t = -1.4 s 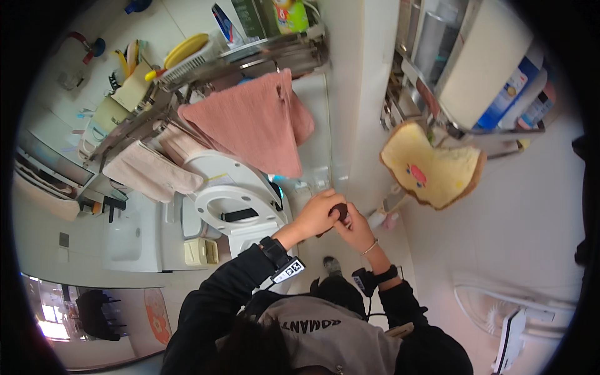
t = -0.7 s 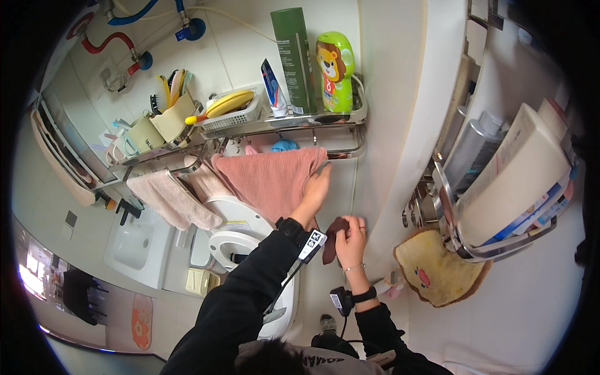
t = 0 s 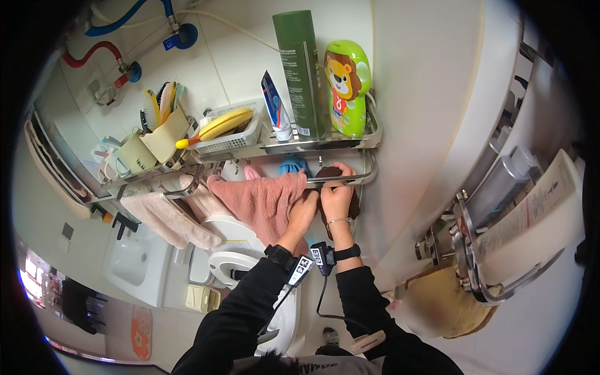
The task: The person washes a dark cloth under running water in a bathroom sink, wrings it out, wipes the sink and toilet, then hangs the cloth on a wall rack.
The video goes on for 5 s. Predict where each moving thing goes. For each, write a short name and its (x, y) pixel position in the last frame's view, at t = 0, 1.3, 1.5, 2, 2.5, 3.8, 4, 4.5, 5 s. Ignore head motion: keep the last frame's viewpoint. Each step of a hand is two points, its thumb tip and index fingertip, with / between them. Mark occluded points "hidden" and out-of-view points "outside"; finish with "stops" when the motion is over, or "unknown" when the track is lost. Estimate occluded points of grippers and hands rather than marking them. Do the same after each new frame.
dark brown cloth: (328, 184) (324, 183) (321, 176) (314, 172) (307, 164) stops
salmon pink towel: (264, 202) (266, 203) (267, 204) (266, 202) (269, 206) (293, 232) (292, 227) (299, 221) (294, 215)
left hand: (316, 188)/(313, 178) (311, 175)/(318, 176) (307, 172)/(303, 164) (306, 164)/(293, 155) (320, 196)/(316, 185) (234, 203)/(238, 207) (215, 193)/(224, 190) (223, 192)/(228, 196) (212, 186)/(221, 186)
right hand: (327, 178)/(335, 166) (316, 164)/(326, 160) (319, 163)/(333, 152) (315, 166)/(323, 149) (311, 168)/(316, 148) (349, 201)/(351, 203) (369, 184)/(366, 190) (365, 183)/(362, 194) (367, 179)/(364, 186)

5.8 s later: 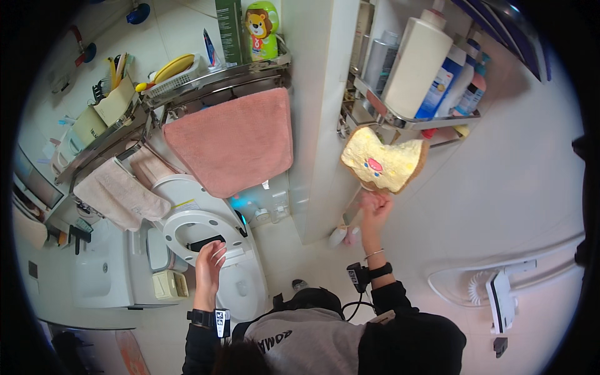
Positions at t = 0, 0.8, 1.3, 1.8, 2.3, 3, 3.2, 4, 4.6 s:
toast-shaped hand towel: (382, 161) (255, 286) (202, 261) (145, 322) (153, 359) outside (95, 370) (55, 285) (48, 256)
white and blue shower cap: hidden hidden hidden hidden (83, 194) (83, 194) (83, 194) (83, 194) (97, 188)
left hand: (210, 244)/(218, 242) (219, 255)/(244, 248) (163, 283)/(179, 265) (139, 304)/(150, 274) (150, 348)/(152, 331) (137, 368)/(136, 360) (106, 345)/(101, 337) (68, 263)/(70, 263) (72, 245)/(73, 244)
right hand: (363, 198)/(378, 191) (279, 290)/(259, 268) (224, 239)/(208, 226) (214, 268)/(184, 253) (160, 326)/(156, 318) (122, 351)/(126, 348) (113, 346)/(110, 343) (75, 264)/(76, 261) (100, 176)/(107, 171)

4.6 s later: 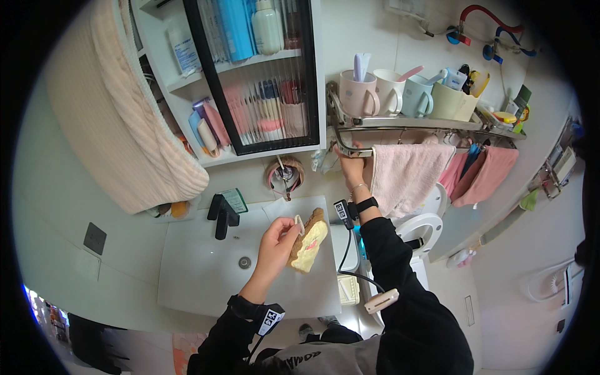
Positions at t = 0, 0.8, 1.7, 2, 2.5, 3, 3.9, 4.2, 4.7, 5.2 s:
toast-shaped hand towel: (308, 242) (350, 186) (333, 151) (331, 143) stops
white and blue shower cap: (328, 159) (349, 207) (336, 176) (338, 185) (332, 182) (330, 164) (332, 159) (333, 163) (328, 160) (328, 160)
left hand: (298, 227)/(298, 226) (324, 178)/(325, 177) (321, 149)/(320, 150) (325, 171)/(318, 166) (322, 179)/(322, 172) (320, 170)/(324, 164) (314, 148)/(309, 143) (317, 164)/(317, 161) (299, 203)/(302, 199) (235, 364)/(240, 361)
right hand: (338, 148)/(347, 146) (327, 187)/(325, 181) (334, 145)/(335, 148) (347, 156)/(344, 158) (336, 188)/(335, 178) (337, 154)/(343, 145) (340, 143)/(348, 134) (344, 159)/(353, 146) (354, 188)/(362, 173) (325, 317)/(326, 316)

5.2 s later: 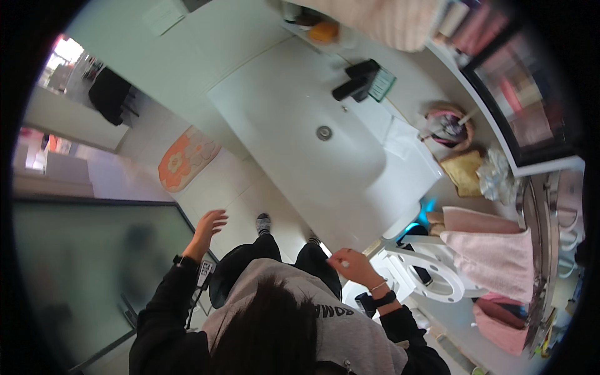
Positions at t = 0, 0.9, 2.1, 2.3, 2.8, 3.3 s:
left hand: (217, 212)/(225, 212) (155, 237)/(160, 234) (108, 130)/(114, 130) (115, 116)/(121, 116) (113, 101)/(118, 104) (110, 100)/(114, 101)
right hand: (333, 261)/(334, 260) (181, 175)/(193, 172) (151, 56)/(157, 50) (153, 22)/(154, 13) (162, 1)/outside outside

